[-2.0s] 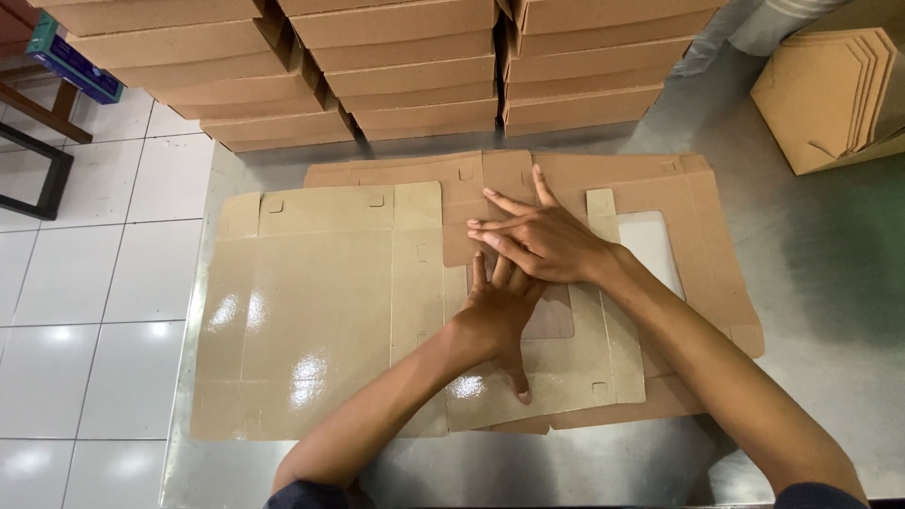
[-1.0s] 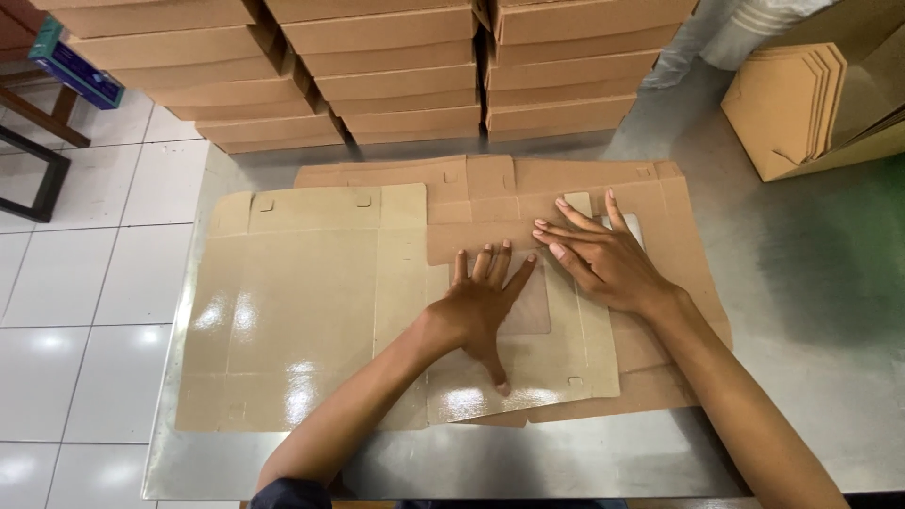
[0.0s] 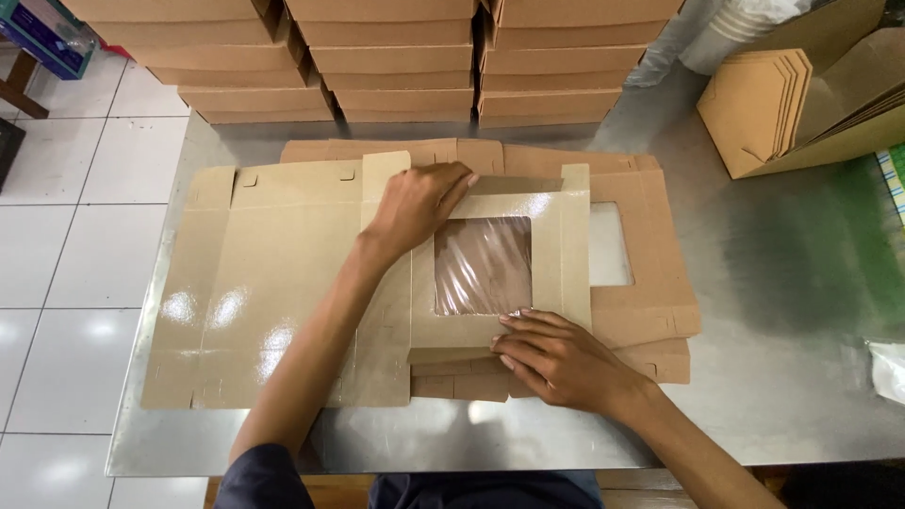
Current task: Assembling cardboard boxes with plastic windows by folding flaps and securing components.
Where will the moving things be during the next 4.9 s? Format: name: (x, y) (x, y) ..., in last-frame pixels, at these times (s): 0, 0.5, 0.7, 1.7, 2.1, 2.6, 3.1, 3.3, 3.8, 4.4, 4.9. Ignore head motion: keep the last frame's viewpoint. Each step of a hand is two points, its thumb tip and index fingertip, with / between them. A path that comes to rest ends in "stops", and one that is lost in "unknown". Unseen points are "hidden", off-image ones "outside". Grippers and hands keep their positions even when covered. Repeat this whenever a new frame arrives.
flat cardboard box blank with plastic window: (375, 277) (367, 246) (373, 226) (421, 291) (413, 298) (406, 308) (410, 300) (409, 295) (405, 280) (399, 278) (409, 279)
left hand: (473, 178)/(459, 192) (482, 113)/(449, 129) (512, 79)/(456, 101) (478, 383)/(477, 406) (504, 375)/(497, 356) (513, 328)/(512, 296) (514, 335)/(498, 253) (514, 323)/(495, 241) (476, 308)/(474, 217) (468, 312)/(471, 221) unknown
right hand: (504, 364)/(493, 347) (518, 358)/(505, 347) (502, 334)/(503, 334) (582, 151)/(552, 185) (516, 223)/(528, 209) (513, 238)/(510, 228) (536, 277)/(520, 249) (516, 347)/(501, 324) (489, 357)/(474, 325) (558, 348)/(533, 319) (581, 337)/(559, 319)

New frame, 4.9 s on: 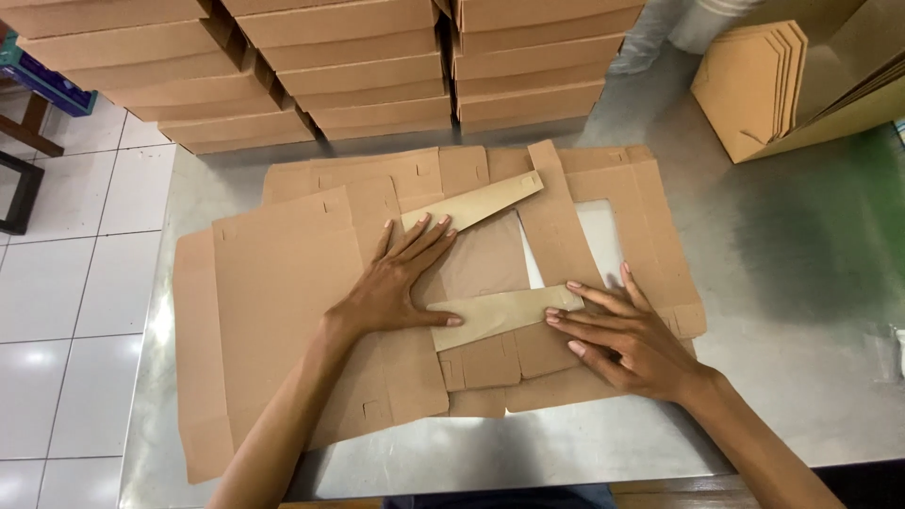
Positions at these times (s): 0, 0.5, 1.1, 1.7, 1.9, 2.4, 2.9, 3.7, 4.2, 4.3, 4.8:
right hand: (570, 345)/(547, 327) (530, 365)/(501, 334) (452, 382)/(421, 350) (476, 387)/(442, 346) (512, 379)/(480, 334) (571, 357)/(544, 313) (577, 350)/(559, 314) (579, 347)/(557, 320) (518, 357)/(495, 336) (498, 362)/(477, 341) (456, 372)/(432, 344)

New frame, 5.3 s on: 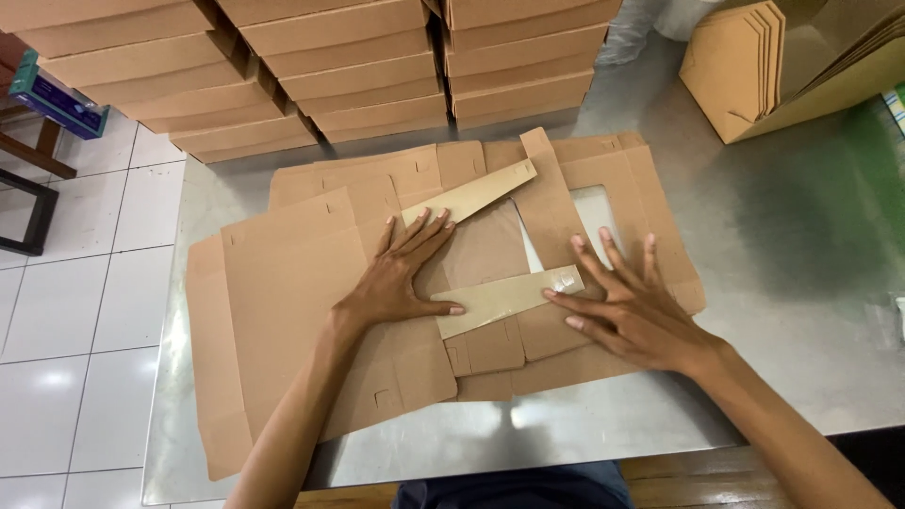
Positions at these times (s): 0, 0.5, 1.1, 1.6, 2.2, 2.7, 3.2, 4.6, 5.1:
flat cardboard box blank with plastic window: (392, 291) (395, 293) (389, 294) (392, 302) stops
left hand: (464, 314)/(457, 226) (466, 316)/(457, 226) (464, 316)/(457, 226) (459, 344)/(464, 246) (483, 352)/(465, 268) (479, 322)/(463, 264) (499, 311)/(489, 248) (532, 304)/(503, 244) (530, 309)/(505, 242)
right hand: (569, 326)/(545, 305) (590, 321)/(570, 298) (502, 342)/(486, 319) (504, 281)/(466, 294) (468, 219)/(467, 215) (431, 238)/(454, 224) (494, 228)/(505, 186) (512, 225)/(528, 164) (436, 240)/(440, 164)

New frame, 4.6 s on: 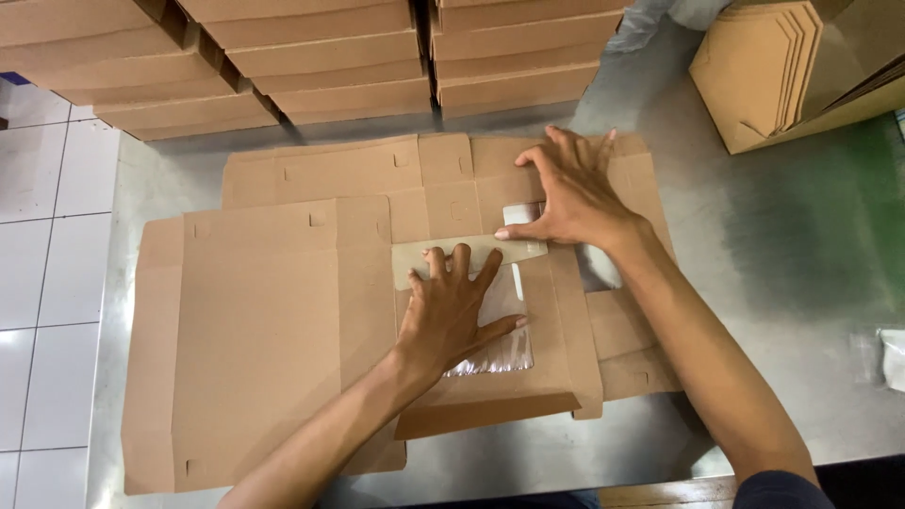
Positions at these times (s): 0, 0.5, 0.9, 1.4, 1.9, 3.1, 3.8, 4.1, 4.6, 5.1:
flat cardboard box blank with plastic window: (368, 325) (365, 319) (362, 322) (364, 324) (363, 325) (370, 320) (357, 342) (350, 341) (329, 306) (291, 281)
left hand: (518, 323)/(490, 253) (515, 326)/(492, 253) (514, 323)/(490, 253) (513, 311)/(487, 257) (515, 310)/(488, 258) (501, 309)/(486, 254) (428, 220)/(414, 236) (423, 205)/(394, 220) (393, 165)/(381, 180) (375, 298)/(310, 314)
right hand: (500, 233)/(522, 163) (415, 246)/(422, 158) (414, 248)/(422, 155) (505, 241)/(541, 140) (539, 237)/(576, 145) (397, 246)/(396, 161) (488, 464)/(470, 387) (477, 456)/(459, 410) (466, 420)/(454, 392) (457, 314)/(466, 313)

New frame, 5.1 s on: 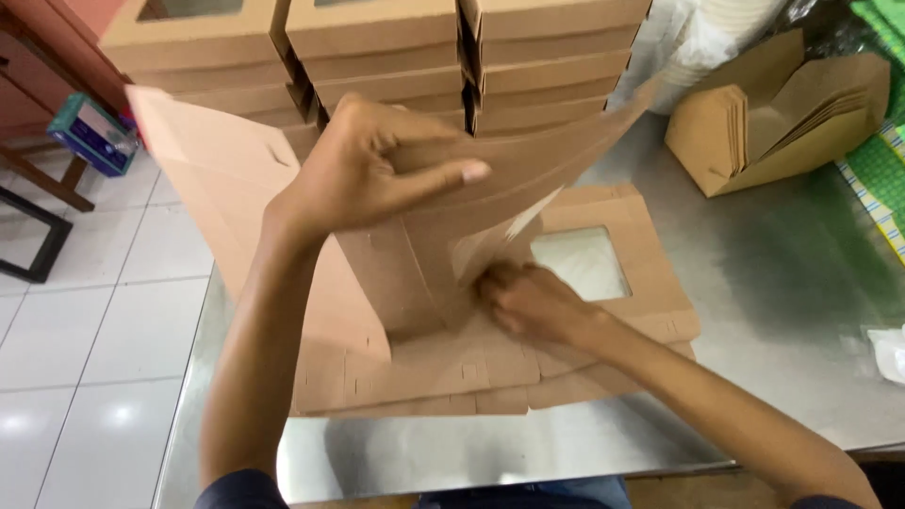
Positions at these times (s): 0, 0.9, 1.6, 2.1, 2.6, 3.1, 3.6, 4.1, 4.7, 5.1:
flat cardboard box blank with plastic window: (393, 240) (429, 343) (444, 329) (464, 291) (482, 272) stops
left hand: (486, 174)/(445, 195) (510, 408)/(503, 415) (524, 366)/(530, 370) (535, 356)/(551, 349) (501, 385)/(504, 318) (488, 312)/(492, 320) (484, 302)/(487, 292) stops
right hand: (497, 304)/(504, 305) (534, 232)/(518, 232) (517, 244)/(511, 233) (544, 204)/(543, 202) (541, 255)/(539, 224) (527, 328)/(516, 302) (530, 337)/(521, 326) (491, 351)/(478, 336) (536, 343)/(519, 329) (515, 347)/(493, 330)

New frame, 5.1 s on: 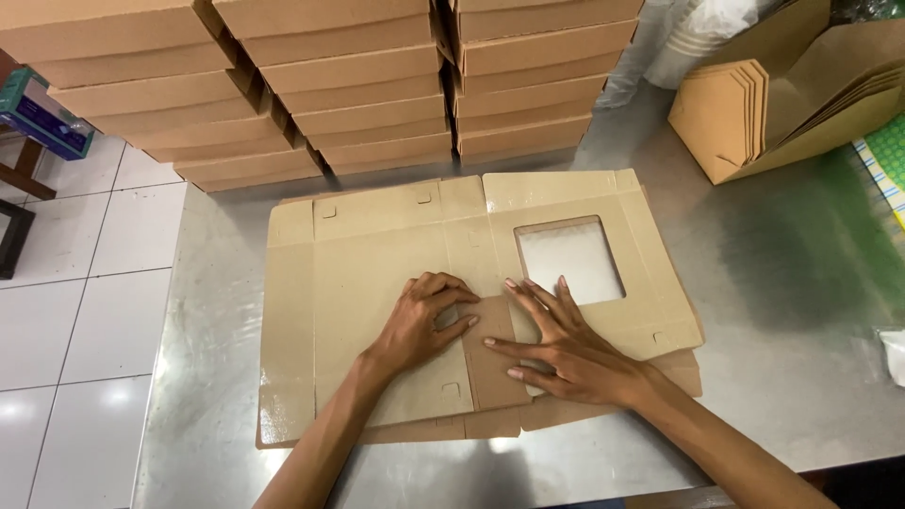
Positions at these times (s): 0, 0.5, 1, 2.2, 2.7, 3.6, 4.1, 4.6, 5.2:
left hand: (471, 318)/(476, 302) (469, 317)/(474, 302) (469, 314)/(473, 302) (470, 235)/(469, 176) (484, 288)/(477, 244) (490, 300)/(477, 258) stops
right hand: (506, 373)/(482, 352) (480, 374)/(459, 351) (514, 354)/(495, 342) (479, 326)/(490, 306) (487, 307)/(496, 291) (459, 222)/(492, 216) (486, 215)/(495, 204) (485, 217)/(494, 206) (445, 220)/(490, 207)

